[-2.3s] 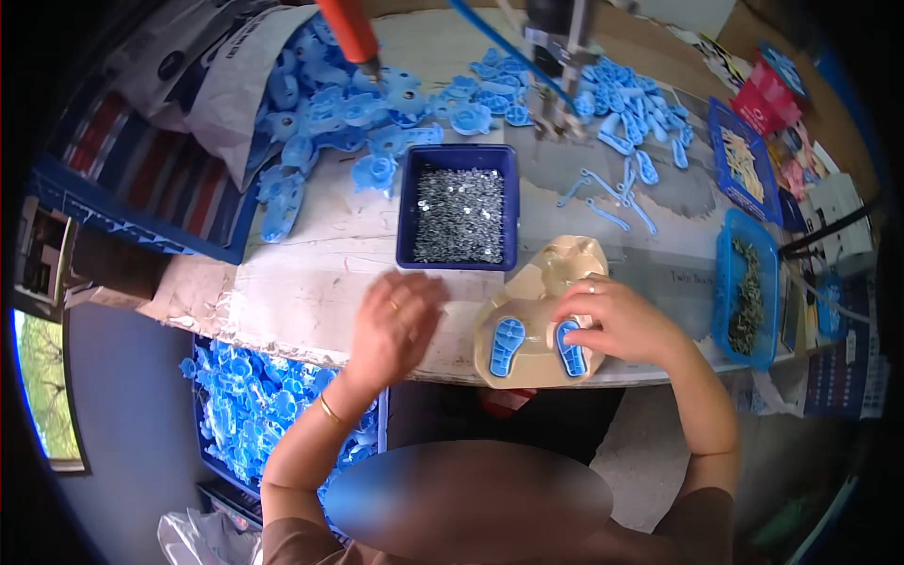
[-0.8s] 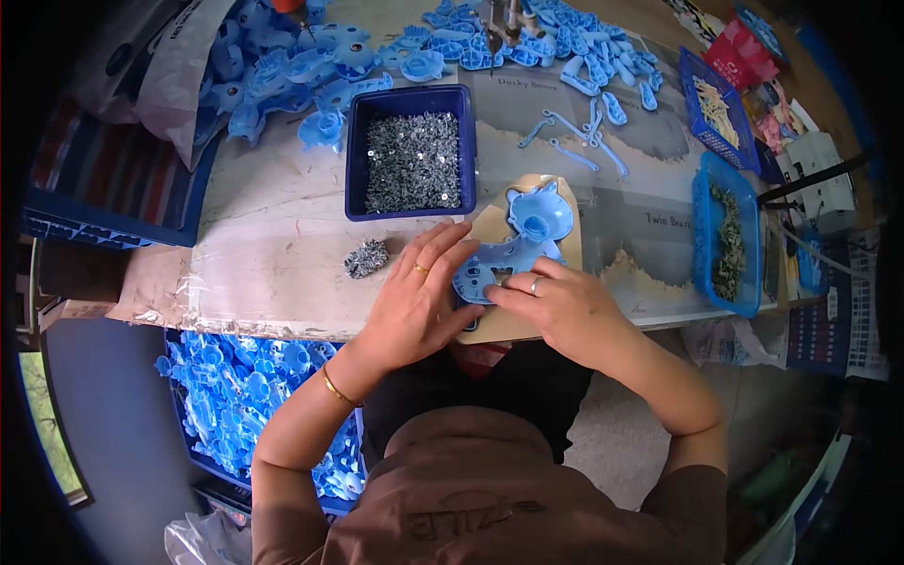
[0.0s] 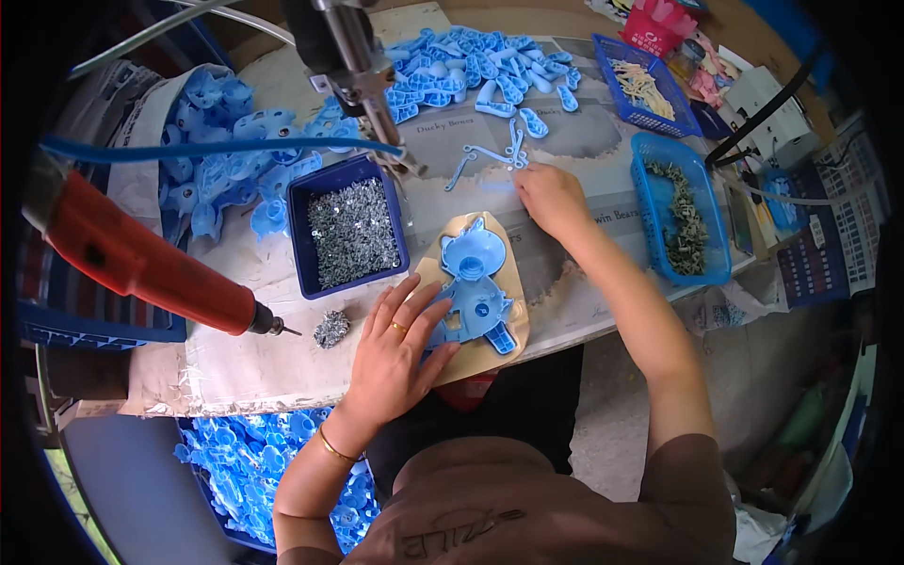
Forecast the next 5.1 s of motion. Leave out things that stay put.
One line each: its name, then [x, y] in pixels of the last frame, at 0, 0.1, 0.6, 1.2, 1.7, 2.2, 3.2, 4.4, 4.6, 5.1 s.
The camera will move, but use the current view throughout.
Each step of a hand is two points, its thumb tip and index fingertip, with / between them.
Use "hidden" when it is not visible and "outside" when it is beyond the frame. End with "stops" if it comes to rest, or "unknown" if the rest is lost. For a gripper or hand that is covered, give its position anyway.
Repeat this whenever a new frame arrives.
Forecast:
orange electric screwdriver: [141, 257] [141, 257] [141, 257] [141, 257] [141, 257] [141, 257] [141, 257] [237, 115] [253, 128] [318, 128]
blue toy body shell: [473, 292] [478, 290] [475, 296] [475, 296] [475, 296] [475, 296] [458, 302] [416, 321] stops
thin blue plastic lever: [496, 184] [499, 185] [409, 258] [455, 292] [468, 298] [463, 299] [455, 311] [466, 307] stops
left hand: [452, 347]/[447, 300] [452, 338]/[449, 292] [408, 261]/[420, 256] [449, 303]/[458, 294] [475, 298]/[463, 291] [463, 300]/[448, 295] [437, 326]/[424, 298] [368, 255]/[367, 242] [384, 247]/[379, 236] [377, 251]/[359, 249]
right hand: [521, 185]/[522, 181] [520, 193]/[521, 187] [609, 222]/[610, 216] [664, 200]/[656, 192] [493, 270]/[489, 269] [478, 282]/[487, 288] [481, 303]/[479, 285] [197, 119]/[214, 77] [211, 168]/[228, 129] [274, 193]/[279, 138]

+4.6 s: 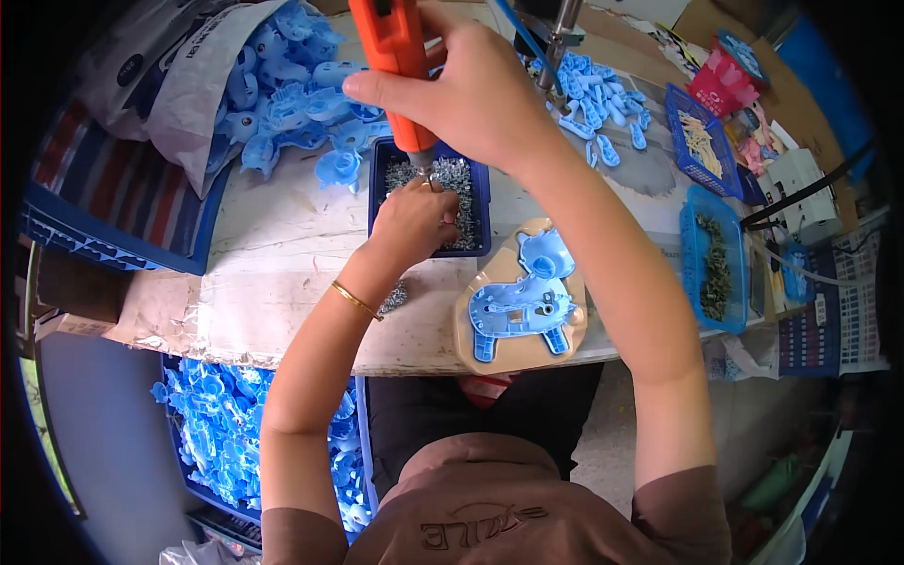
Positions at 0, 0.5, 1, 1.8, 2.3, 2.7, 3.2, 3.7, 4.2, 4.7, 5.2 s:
orange electric screwdriver: [397, 64] [476, 91] [532, 131] [553, 159] [563, 159] [526, 178] [529, 191] [524, 182] [528, 189] [294, 65] [294, 65]
black pneumatic screwdriver: [554, 35] [554, 35] hidden hidden hidden hidden hidden hidden hidden [559, 73] [629, 167]
blue toy body shell: [525, 297] [525, 297] [525, 297] [525, 297] [525, 297] [525, 313] [523, 318] [524, 315] [522, 317] [555, 298] [554, 292]
left hand: [452, 228]/[449, 216] [452, 229]/[437, 223] [498, 283]/[489, 261] [504, 309]/[493, 284] [503, 317]/[490, 291] [504, 336]/[485, 271] [505, 336]/[483, 278] [506, 338]/[484, 279] [506, 337]/[485, 268] [490, 348]/[494, 324] [520, 342]/[531, 321]
right hand: [353, 82]/[374, 52] [428, 134]/[432, 83] [469, 186]/[457, 136] [497, 221]/[463, 170] [499, 234]/[463, 178] [478, 244]/[462, 208] [471, 260]/[464, 227] [474, 254]/[464, 219] [472, 262]/[466, 224] outside [662, 113]/[624, 11]

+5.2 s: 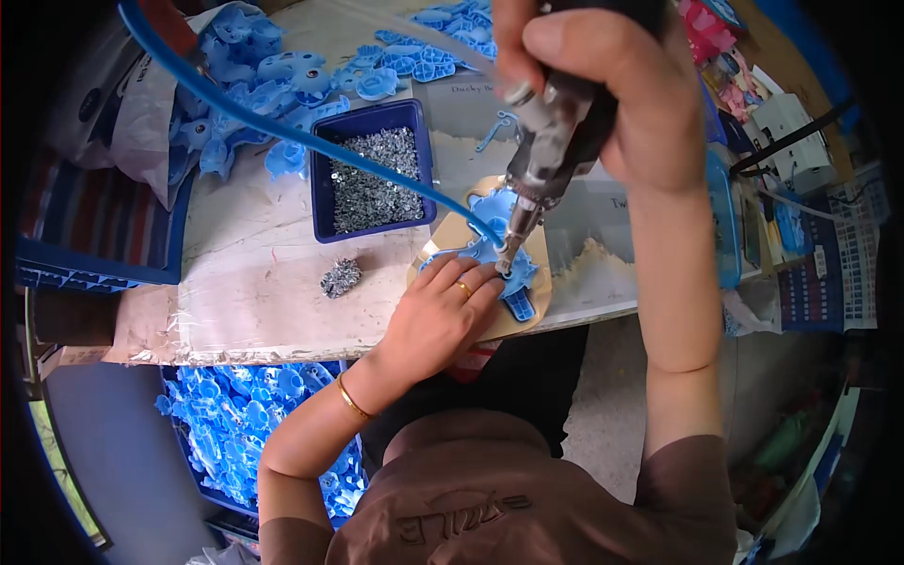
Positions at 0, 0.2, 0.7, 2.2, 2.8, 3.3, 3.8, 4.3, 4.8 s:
black pneumatic screwdriver: [572, 106] [581, 115] [565, 133] outside stops
blue toy leg piece: hidden hidden hidden [580, 107] [482, 309] [509, 285] [522, 306] stops
blue toy leg piece: hidden hidden hidden [591, 99] [510, 301] [543, 268] [453, 288] [451, 305] [449, 308]
left hand: [484, 311]/[493, 287] [486, 306]/[494, 288] [489, 305]/[495, 279] [399, 376]/[407, 330] [448, 340]/[454, 302] [510, 325]/[506, 292] [468, 371]/[460, 362] [294, 190]/[292, 172] [196, 244]/[206, 225]
right hand: [539, 8]/outside [556, 74]/outside [550, 105]/outside [582, 122]/[580, 98] [527, 291]/[501, 308] [565, 261]/[532, 282] [469, 292]/[466, 282] [467, 315]/[458, 319] [452, 300]/[438, 286]

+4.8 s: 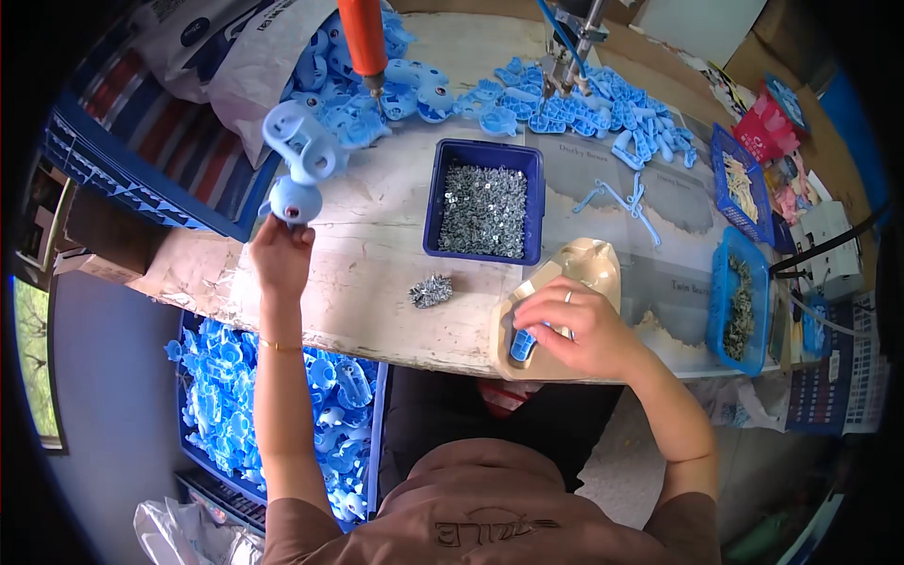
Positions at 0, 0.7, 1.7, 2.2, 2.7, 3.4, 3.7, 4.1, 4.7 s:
blue toy body shell: [299, 158] [568, 303] [574, 308] [584, 300] [584, 300] [584, 300] [584, 300] [584, 300] [568, 307]
thin blue plastic lever: [647, 226] hidden [649, 224] [577, 285] [577, 320] [579, 323] [593, 327] [571, 323] [562, 315]
left hand: [278, 212]/[293, 197] [517, 348]/[520, 280] [524, 352]/[546, 298] [578, 302]/[575, 292] [579, 332]/[575, 328] [572, 328]/[567, 317] [586, 332]/[574, 321] [575, 332]/[561, 316] [545, 333]/[551, 283]
right hand: [531, 336]/[521, 321] [571, 351]/[558, 332] [651, 231]/[652, 228] [590, 313]/[596, 304] [740, 321]/[744, 309] [712, 290]/[708, 278] [614, 313]/[608, 307] [596, 314]/[592, 308] [588, 313]/[587, 301]

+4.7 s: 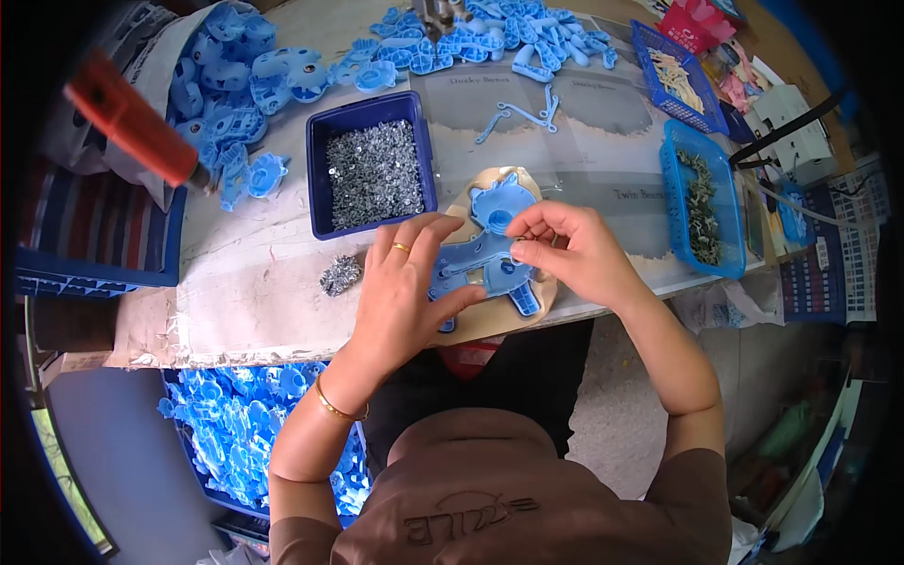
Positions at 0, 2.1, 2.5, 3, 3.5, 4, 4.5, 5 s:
orange electric screwdriver: [131, 120] [254, 51] [323, 60] [371, 85] [391, 110] [434, 132] [433, 140] [266, 93]
blue toy body shell: [483, 254] [469, 263] [469, 263] [469, 263] [469, 263] [465, 275] [460, 276] [483, 256]
left hand: [470, 288]/[458, 232] [370, 231]/[370, 223] [375, 202]/[366, 197] [420, 233]/[415, 219] [447, 261]/[429, 244] [467, 299]/[436, 242] [466, 292]/[440, 232] [446, 292]/[424, 251]
right hand: [514, 253]/[510, 240] [237, 27]/outside [261, 50]/[289, 47] [303, 115]/[318, 102] [326, 180]/[326, 146] [377, 207]/[379, 181] [380, 224]/[383, 193] outside

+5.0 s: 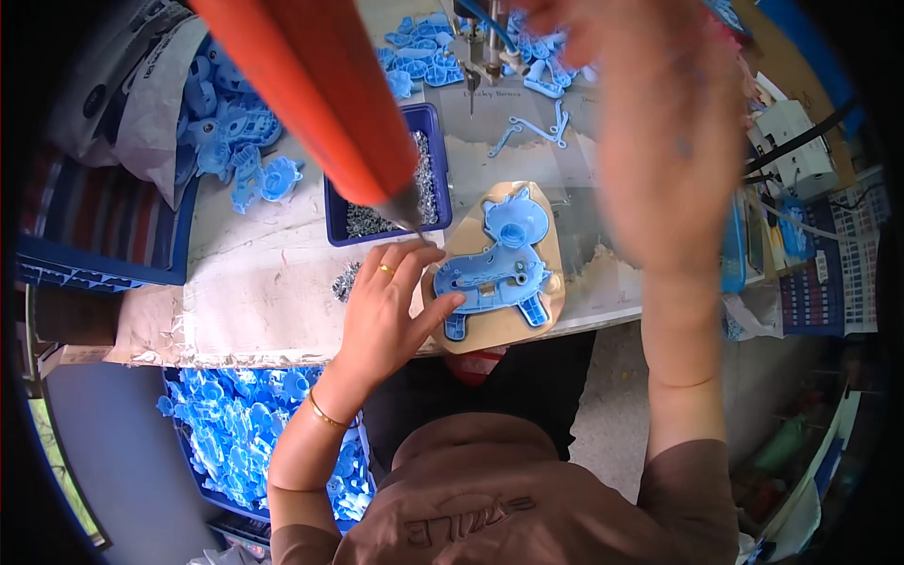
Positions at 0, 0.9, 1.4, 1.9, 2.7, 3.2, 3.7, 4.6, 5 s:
black pneumatic screwdriver: [483, 35] [585, 139] [516, 46] outside stops
blue toy body shell: [258, 178] [258, 178] [258, 178] [258, 178] [258, 178] [258, 178] [258, 178] [256, 190] [310, 333]
blue toy leg piece: hidden hidden hidden [542, 72] [572, 244] [505, 267] [480, 278] [453, 304] [453, 304]
blue toy leg piece: hidden hidden hidden hidden hidden [571, 80] [532, 258] [528, 297] [528, 297]
left hand: [459, 299]/[439, 258] [502, 312]/[500, 294] [497, 314]/[501, 297] [233, 454]/[211, 423] [481, 319]/[492, 276] [434, 328]/[442, 290] [444, 344]/[460, 308] [252, 224]/[247, 215] [238, 359]/[250, 332]
right hand: outside [569, 116]/[554, 11] outside [542, 94]/[543, 81] [575, 91]/[571, 80] [563, 91]/[572, 87] [542, 249]/[528, 234] [520, 264]/[510, 253] [401, 379]/[375, 292]

